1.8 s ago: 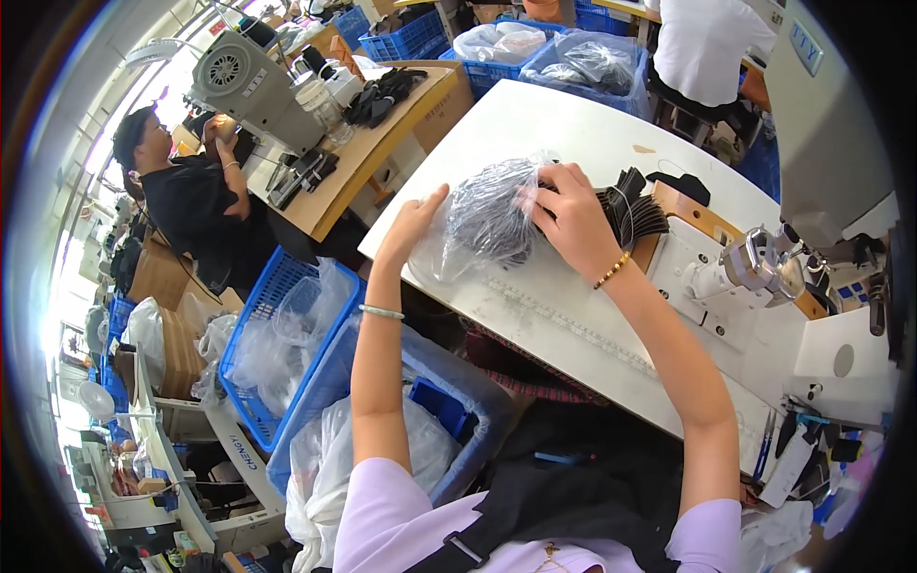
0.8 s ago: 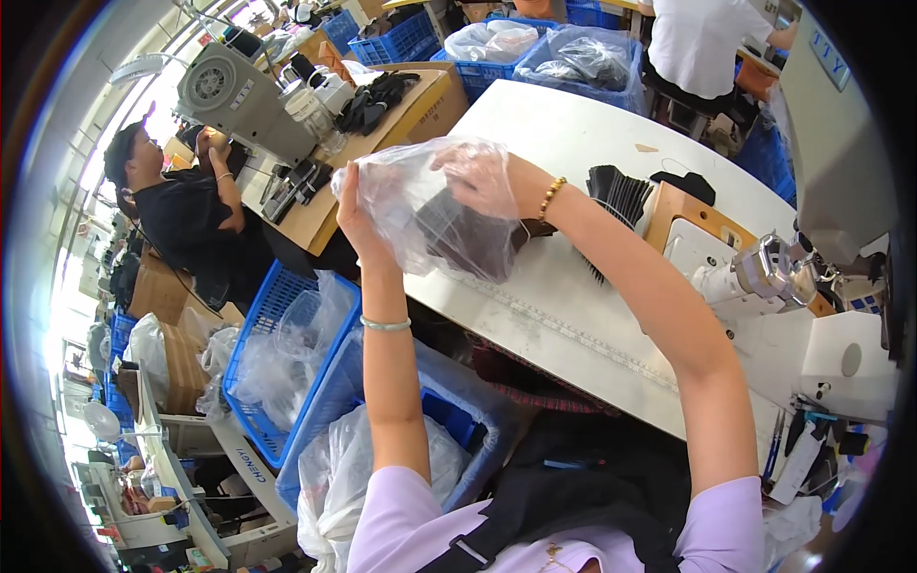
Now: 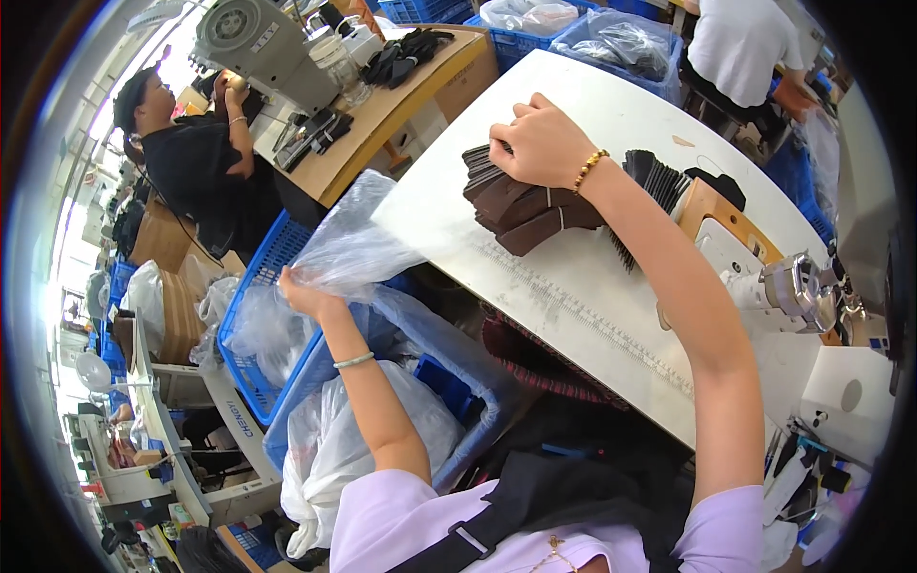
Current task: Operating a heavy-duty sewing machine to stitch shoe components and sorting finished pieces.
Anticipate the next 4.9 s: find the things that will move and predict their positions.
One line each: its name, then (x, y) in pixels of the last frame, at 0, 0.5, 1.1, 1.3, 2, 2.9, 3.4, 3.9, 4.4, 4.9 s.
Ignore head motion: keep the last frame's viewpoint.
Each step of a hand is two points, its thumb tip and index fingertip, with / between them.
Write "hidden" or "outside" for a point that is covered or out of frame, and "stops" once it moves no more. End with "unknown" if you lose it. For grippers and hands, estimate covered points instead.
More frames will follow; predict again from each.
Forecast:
clear plastic bag: (351, 246) (369, 307) (396, 340) (397, 334) hidden hidden hidden hidden hidden hidden
stack of brown shoe pieces: (513, 175) (513, 175) (513, 175) (513, 175) (544, 167) (507, 137) (532, 118) (528, 113) (516, 135) (654, 277)
tied pile of brown shoe pieces: (542, 222) (542, 222) (542, 222) (542, 222) (560, 210) (555, 142) (578, 120) (595, 107) stops
tied bundle of dark shoe pieces: (652, 186) (652, 186) (652, 186) (652, 186) (632, 194) (602, 164) (616, 144) (634, 132) (641, 141) (641, 141)
thin white band: hidden hidden hidden hidden hidden hidden hidden hidden (520, 135) (642, 292)
left hand: (281, 268)/(292, 266) (281, 307)/(290, 313) (415, 345)/(402, 342) (407, 347)/(390, 330) (564, 211)/(543, 130) (519, 109)/(519, 130) (534, 95)/(543, 106) (541, 84)/(538, 92) (494, 111)/(533, 115) (635, 322)/(673, 259)
right hand: (496, 144)/(514, 150) (495, 168)/(485, 133) (533, 295)/(533, 284) (602, 360)/(600, 354) (607, 171)/(668, 138) (611, 130)/(655, 142) (618, 121)/(634, 128) (647, 94)/(666, 82) (646, 306)/(658, 258) (737, 439)/(746, 428)

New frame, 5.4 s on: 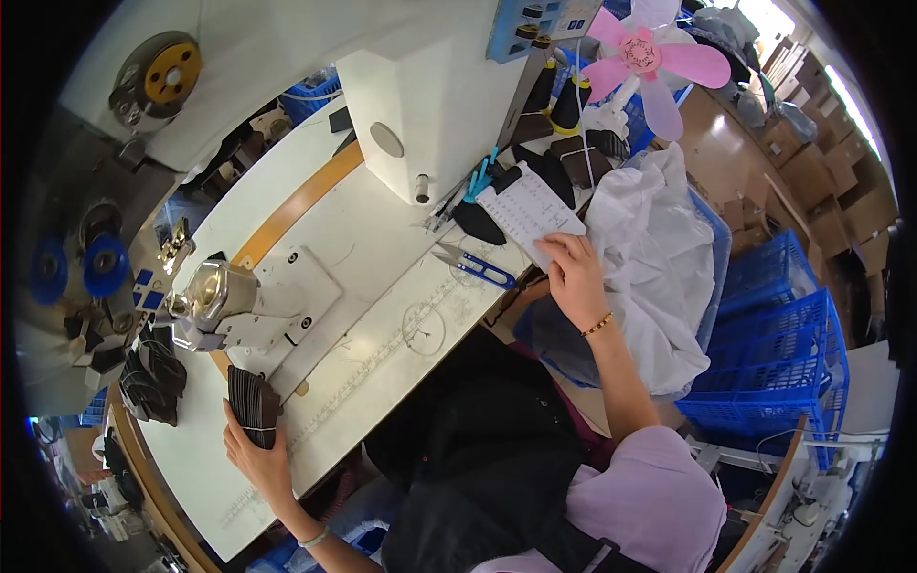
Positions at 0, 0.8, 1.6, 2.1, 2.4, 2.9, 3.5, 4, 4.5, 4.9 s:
stack of brown shoe pieces: (254, 405) (252, 407) (312, 410) (315, 399) (339, 411) (291, 423) (309, 427) (312, 426) (313, 429) (311, 433)
thin white band: (256, 428) (257, 431) (316, 441) (318, 436) (334, 419) hidden hidden hidden hidden hidden
left hand: (273, 433)/(223, 402) (270, 437)/(224, 402) (341, 448)/(329, 416) (339, 447)/(335, 416) (363, 451)/(335, 388) (294, 438)/(306, 403) (315, 449)/(320, 394) (317, 451)/(325, 397) (325, 450)/(323, 398) (325, 455)/(322, 399)
right hand: (557, 263)/(542, 247) (552, 261)/(539, 234) (343, 441)/(326, 421) (349, 442)/(342, 428) (368, 396)/(366, 399) (399, 279)/(402, 270) (308, 390)/(282, 347) (315, 379)/(281, 353) (309, 393)/(296, 367) (302, 397)/(288, 368)

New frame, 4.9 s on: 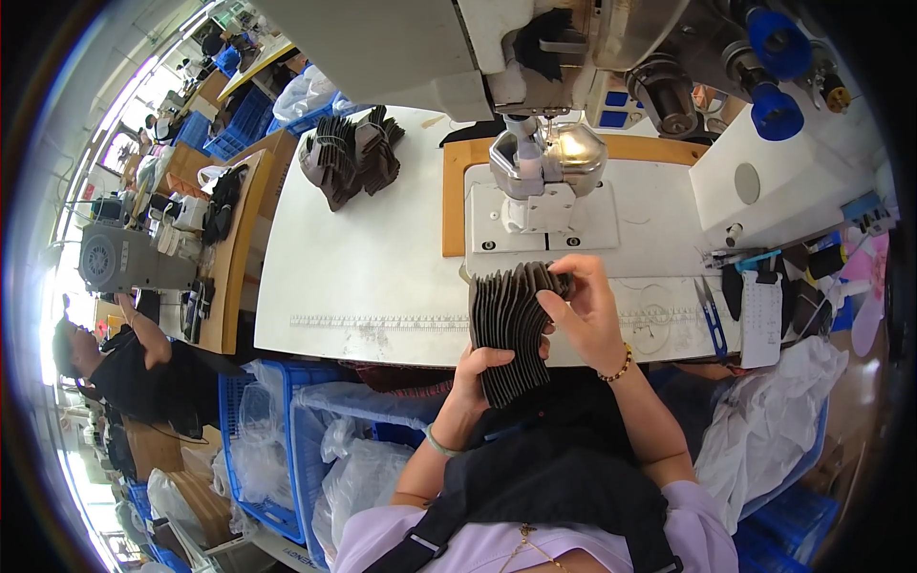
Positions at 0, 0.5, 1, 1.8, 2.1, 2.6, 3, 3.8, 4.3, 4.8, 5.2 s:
stack of brown shoe pieces: (512, 329) (505, 333) (504, 331) (492, 327) (491, 324) (490, 323) (491, 323) (487, 317) (445, 312) (430, 309) (416, 300)
left hand: (506, 356)/(535, 310) (510, 355)/(534, 311) (512, 354)/(528, 313) (509, 337)/(514, 306) (509, 339)/(513, 306) (508, 338)/(509, 310) (510, 341)/(512, 312) (514, 330)/(515, 324) (479, 326)/(477, 321) (461, 322)/(462, 317) (448, 314)/(446, 307)
right hand: (542, 297)/(552, 265) (549, 295)/(535, 273) (539, 301)/(533, 272) (544, 298)/(522, 267) (545, 303)/(509, 289) (521, 311)/(519, 283) (515, 298)/(516, 278) (494, 311)/(503, 283) (435, 319)/(451, 277) (419, 313)/(432, 274) (411, 308)/(422, 255)

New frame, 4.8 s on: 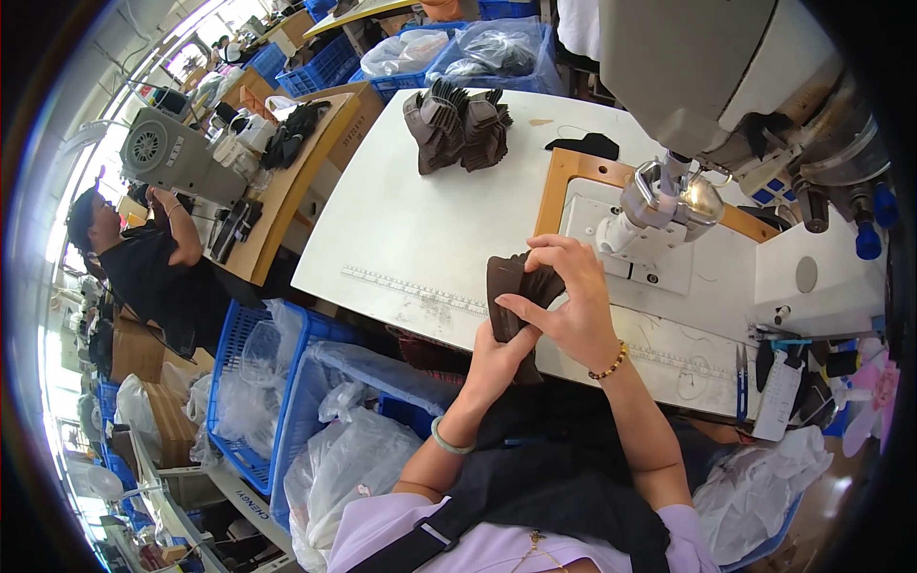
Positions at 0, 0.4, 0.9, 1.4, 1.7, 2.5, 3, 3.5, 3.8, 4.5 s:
stack of brown shoe pieces: (517, 301) (505, 288) (389, 242) (385, 231) (384, 231) (376, 249) stops
tied bundle of dark shoe pieces: (484, 130) (484, 130) (484, 130) (487, 133) (498, 134) (512, 207) (515, 208) (518, 204) (518, 205) (512, 129)
thin stack of brown shoe pieces: hidden hidden hidden hidden hidden hidden hidden (547, 209) (543, 213) (602, 268)
left hand: (535, 322)/(535, 318) (524, 310)/(520, 304) (416, 257)/(376, 226) (407, 241)/(371, 213) (403, 245)/(371, 214) (525, 228)/(495, 179) (523, 225)/(498, 179) (534, 217)/(507, 174) (531, 219)/(514, 181) (531, 155)/(514, 111)
right hand: (507, 301)/(532, 268) (496, 294)/(527, 246) (513, 273)/(517, 238) (479, 103)/(512, 94) (484, 132)/(503, 126) (527, 214)/(548, 195) (533, 216)/(547, 200) (544, 211)/(553, 189) (550, 238)/(553, 212) (612, 302)/(614, 276)

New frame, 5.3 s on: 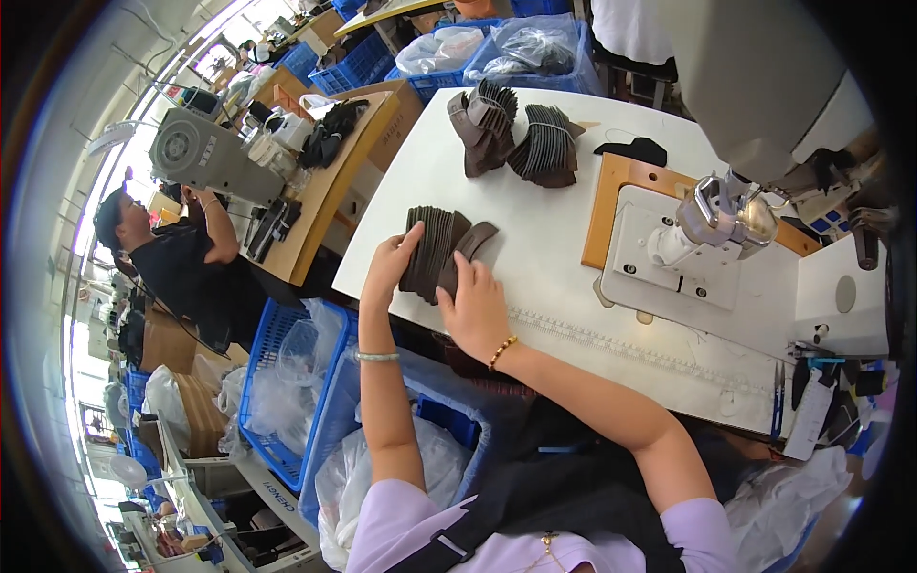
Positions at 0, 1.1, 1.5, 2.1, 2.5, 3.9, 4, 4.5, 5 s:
stack of brown shoe pieces: (433, 254) (629, 329) (633, 335) (630, 334) (634, 334) (641, 340) (640, 340) (641, 335) (641, 332)
left hand: (414, 226)/(413, 243) (643, 332)/(644, 319) (640, 332)/(644, 322) (646, 335)/(646, 326) (648, 338)/(648, 328) (648, 362)/(650, 343) stops
right hand: (445, 289)/(463, 256) (675, 355)/(678, 322) (677, 360)/(684, 316) (661, 361)/(668, 340) (670, 362)/(670, 331) (663, 350)/(663, 315) (662, 349)/(659, 318) (658, 347)/(659, 315) (652, 341)/(662, 306)

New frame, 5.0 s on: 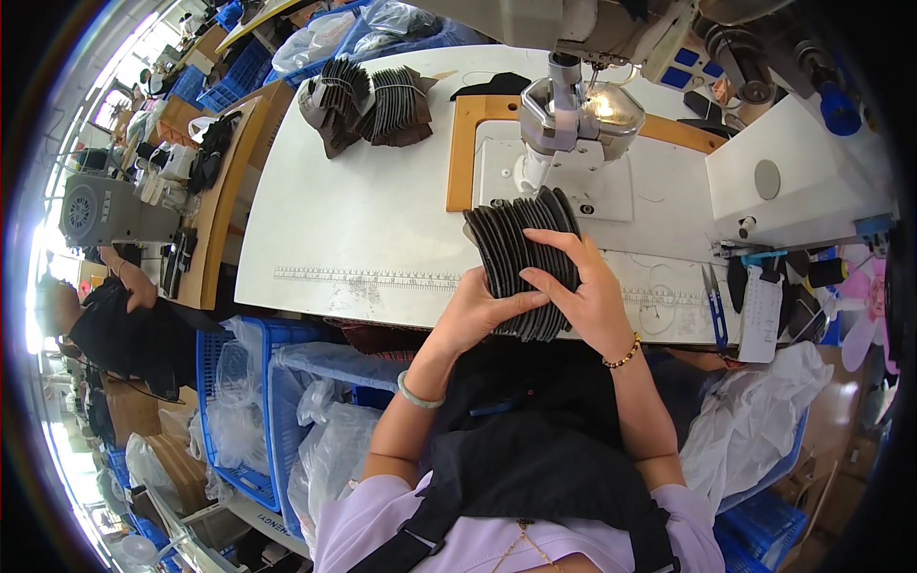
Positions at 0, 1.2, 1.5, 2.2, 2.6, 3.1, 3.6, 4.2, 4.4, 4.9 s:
stack of brown shoe pieces: (524, 265) (518, 254) (517, 249) (387, 220) (386, 214) (382, 206) (380, 199) (388, 207) (395, 211) (391, 203)
left hand: (541, 294)/(538, 278) (538, 290)/(531, 272) (535, 286)/(525, 266) (365, 197)/(372, 214) (354, 213)/(341, 217) (358, 186)/(367, 194) (343, 191)/(339, 185) (368, 196)/(342, 192) (374, 204)/(350, 205) (372, 199)/(365, 205)
right hand: (532, 272)/(536, 232) (520, 271)/(511, 230) (508, 265)/(507, 224) (374, 216)/(419, 161) (395, 262)/(426, 198) (375, 235)/(404, 189) (374, 240)/(399, 188) (391, 234)/(426, 180) (398, 235)/(431, 179) (381, 227)/(412, 172)

